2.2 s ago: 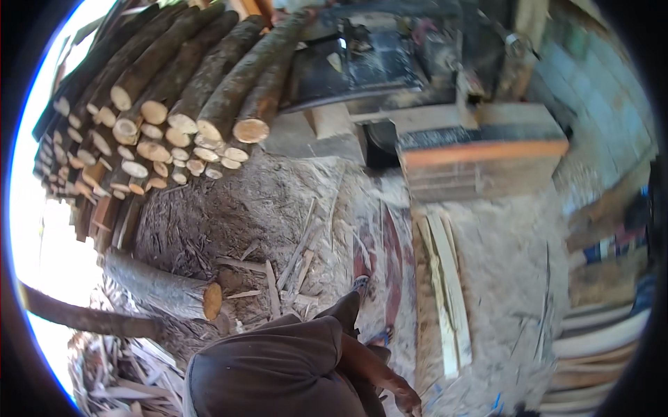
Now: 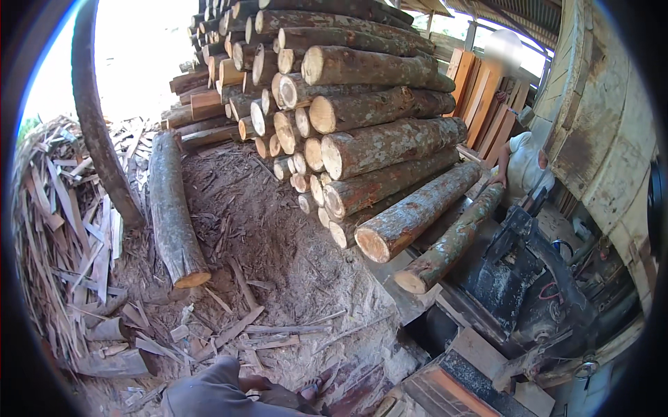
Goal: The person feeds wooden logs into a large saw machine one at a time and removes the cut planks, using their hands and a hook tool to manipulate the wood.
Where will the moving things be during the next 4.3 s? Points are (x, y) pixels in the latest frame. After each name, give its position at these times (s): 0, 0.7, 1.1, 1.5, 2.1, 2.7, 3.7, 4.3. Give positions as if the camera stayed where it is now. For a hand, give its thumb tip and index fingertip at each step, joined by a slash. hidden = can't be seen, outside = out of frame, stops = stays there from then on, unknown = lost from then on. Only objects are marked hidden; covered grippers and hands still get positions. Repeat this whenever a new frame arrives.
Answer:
thin log, sawn into a pale beam: (455, 240) (455, 240) (455, 240) (455, 240) (455, 240) (455, 240) (519, 218) (505, 264)
left hand: (276, 387)/(269, 380) outside (238, 405)/(231, 404) (278, 395)/(279, 391) (323, 339)/(322, 341) (338, 328)/(335, 329) (455, 280)/(446, 281) (410, 325)/(402, 320)
right hand: (360, 411)/(358, 411) outside outside outside outside (385, 391)/(383, 394) (465, 295)/(449, 292) (434, 337)/(418, 329)

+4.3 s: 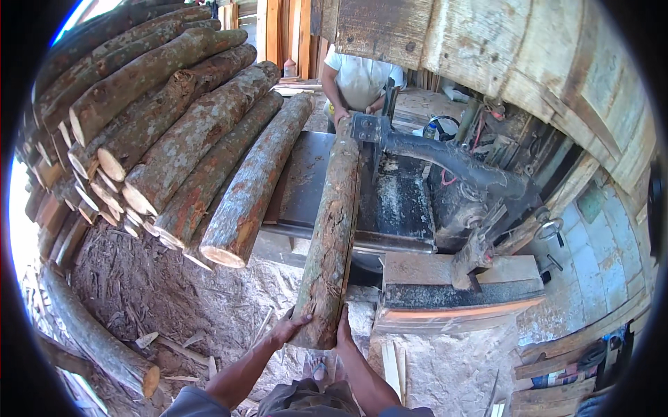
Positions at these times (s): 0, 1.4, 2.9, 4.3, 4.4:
thin log, sawn into a pale beam: (334, 229) (318, 287) (391, 152) (338, 176) (338, 173)
pale wavy-edged slab: hidden (383, 310) outside stops
left hand: (308, 315)/(303, 308) (285, 362)/(310, 368) (355, 374)/(354, 363) (322, 228)/(312, 226) (322, 234)/(311, 231)
right hand: (345, 305)/(326, 304) outside (359, 410)/(360, 407) (350, 235)/(350, 241) (348, 241)/(348, 245)

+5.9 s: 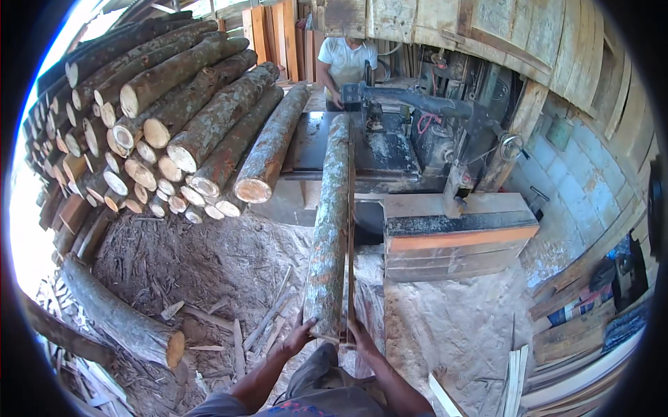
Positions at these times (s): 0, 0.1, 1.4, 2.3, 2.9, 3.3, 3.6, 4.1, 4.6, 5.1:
thin log, sawn into a pale beam: (331, 224) (332, 233) (364, 96) (364, 96) (364, 96) (364, 96) (364, 96) (355, 124) (355, 157) (362, 199)
long bark-covered slab: (351, 235) (353, 242) (389, 318) hidden hidden hidden hidden hidden hidden hidden
left hand: (314, 319)/(303, 307) (317, 336)/(308, 322) (376, 230)/(379, 220) (313, 309)/(310, 306) (314, 298)/(310, 299) (332, 240)/(330, 245) (340, 172)/(337, 181) (346, 182)/(350, 189) (346, 222)/(345, 228) (347, 269)/(348, 271)
right hand: (353, 323)/(351, 321) (356, 339)/(355, 335) (413, 394)/(400, 405) (394, 310)/(392, 308) (388, 302)/(391, 304) (385, 239)/(386, 244) (377, 173)/(376, 181) (371, 191)/(368, 200) (373, 233)/(368, 239) (377, 282)/(373, 278)

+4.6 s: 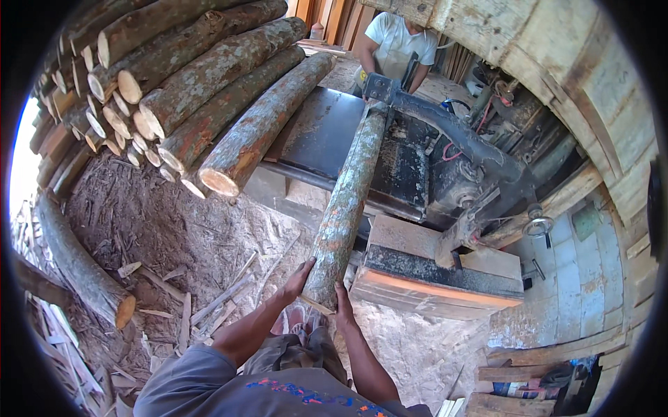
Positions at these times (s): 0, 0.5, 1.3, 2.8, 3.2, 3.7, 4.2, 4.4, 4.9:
thin log, sawn into a pale beam: (347, 203) (331, 277) (273, 318) hidden (351, 101) (351, 101) (350, 108) (350, 113) (326, 160)
left hand: (314, 261)/(314, 259) (296, 320)/(300, 313) (245, 362)/(260, 362) outside (259, 327)/(260, 321) (268, 306)/(267, 307) (312, 168)/(309, 175) (310, 185)/(311, 190) (285, 240)/(287, 239)
right hand: (341, 284)/(337, 279) (325, 345)/(326, 329) (271, 387)/(286, 371) outside (336, 369)/(335, 367) (334, 326)/(334, 328) (353, 182)/(355, 188) (339, 195)/(342, 203) (315, 255)/(320, 256)

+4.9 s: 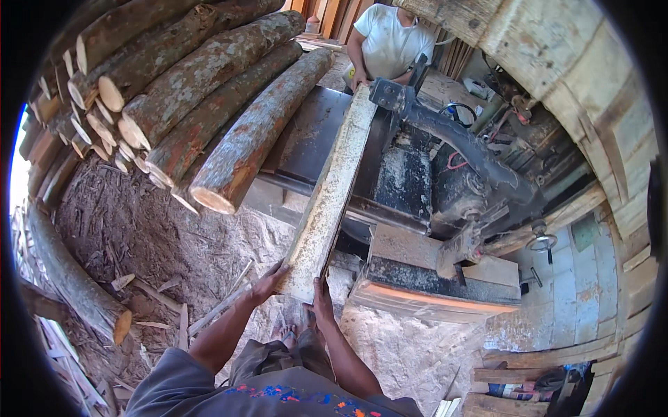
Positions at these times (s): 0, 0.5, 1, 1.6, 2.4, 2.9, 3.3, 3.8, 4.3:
thin log, sawn into a pale beam: (334, 190) (293, 311) (268, 377) (327, 200) (390, 108) (390, 108) (390, 108) (371, 151) (363, 180)
pale speckled slab: hidden hidden (328, 303) (365, 296) outside hidden hidden hidden hidden
yellowish flat plank: hidden hidden hidden hidden hidden hidden hidden (354, 158) (348, 178)
left hand: (287, 266)/(287, 261) (257, 349)/(260, 334) (244, 403)/(245, 390) (278, 269)/(284, 272) outside (259, 313)/(258, 309) (272, 340)/(269, 339) (332, 188)/(327, 192) (335, 231)/(333, 233)
right hand: (318, 279)/(322, 276) (293, 359)/(297, 347) (303, 408)/(316, 398) outside outside (348, 374)/(345, 374) (358, 329)/(357, 334) (379, 196)/(377, 200) (358, 244)/(357, 244)

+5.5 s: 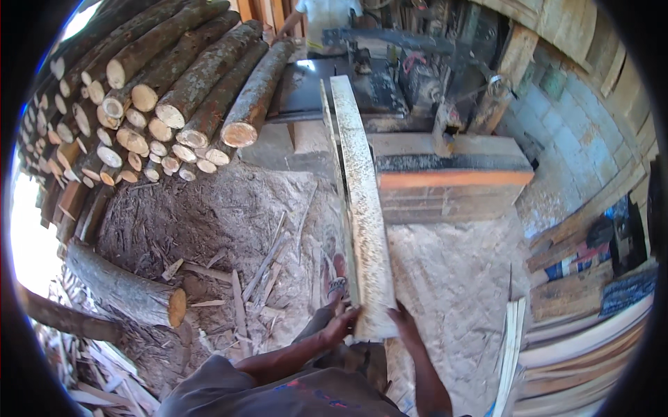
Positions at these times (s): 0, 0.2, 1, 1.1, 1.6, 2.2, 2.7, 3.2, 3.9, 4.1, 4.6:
thin log, sawn into a pale beam: (362, 203) (366, 273) (438, 322) stops
yellowish flat plank: (340, 198) (349, 253) (368, 363) (369, 364) outside hidden hidden hidden hidden hidden hidden
short reddish-brown wood scrap: hidden hidden hidden hidden hidden (267, 99) (267, 99) (256, 111) (148, 332) hidden hidden
left hand: (356, 305)/(352, 296) (346, 261)/(370, 267) (365, 336)/(369, 339) (370, 351)/(370, 355) (379, 346)/(377, 343) (292, 288)/(292, 288) (288, 230)/(290, 233) (319, 294)/(323, 300) (305, 343)/(307, 345) (297, 332)/(299, 334) (290, 277)/(292, 278)
right hand: (386, 314)/(393, 302) outside/(420, 396) outside outside unknown

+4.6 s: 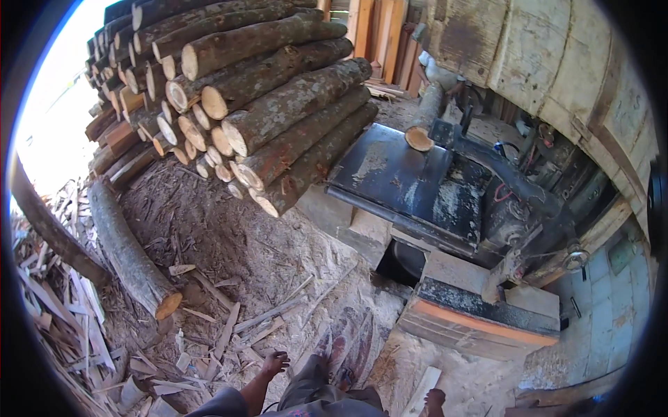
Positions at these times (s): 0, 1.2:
left hand: (284, 357)/(285, 357) (317, 292)/(316, 295)
right hand: (431, 388)/(429, 389) (378, 339)/(379, 341)

